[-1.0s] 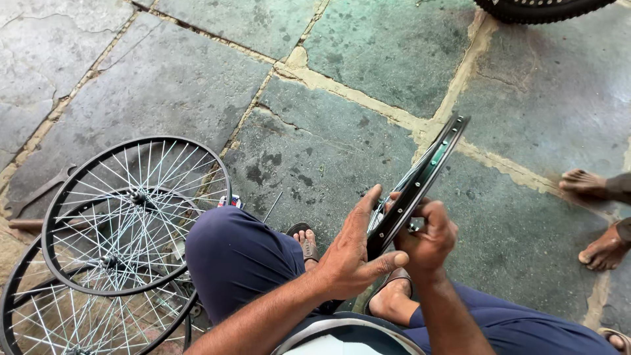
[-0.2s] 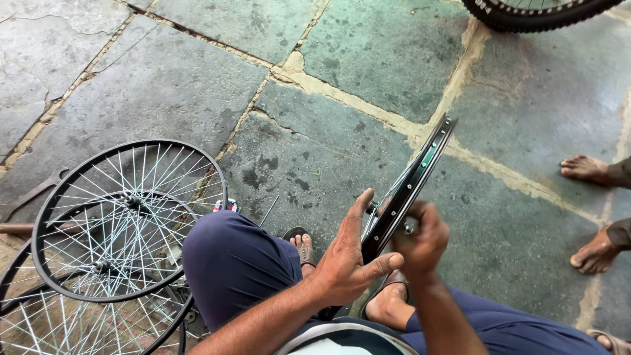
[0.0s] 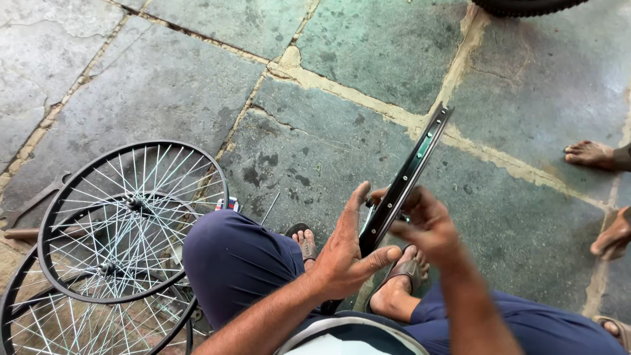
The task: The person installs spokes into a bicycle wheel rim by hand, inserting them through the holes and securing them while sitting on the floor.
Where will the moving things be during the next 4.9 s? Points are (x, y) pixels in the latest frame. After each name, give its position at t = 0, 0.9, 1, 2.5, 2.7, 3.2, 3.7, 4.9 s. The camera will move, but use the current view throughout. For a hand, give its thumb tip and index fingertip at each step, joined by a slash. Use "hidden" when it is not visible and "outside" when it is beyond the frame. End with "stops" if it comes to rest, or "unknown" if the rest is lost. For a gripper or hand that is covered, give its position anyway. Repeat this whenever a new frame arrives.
black spoked bicycle wheel: (393, 200) (399, 201) (397, 201) (400, 198) (410, 197) (407, 200) (404, 199) (403, 196)
left hand: (398, 256)/(361, 186) (400, 262)/(362, 191) (398, 261)/(361, 191) (401, 261)/(364, 191) (410, 262)/(374, 191) (407, 264)/(374, 193) (404, 262)/(367, 192) (404, 261)/(367, 189)
right hand: (390, 220)/(392, 203) (383, 213)/(396, 211) (395, 227)/(398, 210) (411, 225)/(409, 204) (419, 224)/(395, 203) (390, 213)/(386, 190) (397, 219)/(396, 196) (415, 216)/(402, 200)

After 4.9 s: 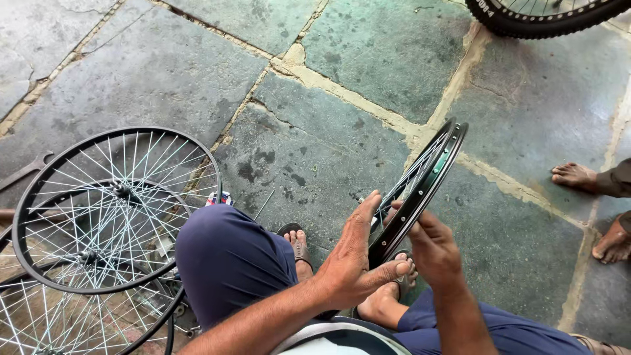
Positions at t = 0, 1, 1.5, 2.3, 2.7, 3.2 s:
black spoked bicycle wheel: (404, 207) (408, 213) (397, 208) (390, 206) (394, 203) (384, 200)
left hand: (403, 271)/(370, 197) (406, 272)/(374, 199) (373, 282)/(374, 236) (391, 254)/(373, 185) (394, 254)/(369, 184) (391, 249)/(356, 180)
right hand: (413, 227)/(402, 211) (394, 224)/(411, 216) (430, 207)/(431, 194) (401, 212)/(394, 204) (393, 219)/(405, 204) (391, 219)/(378, 194)

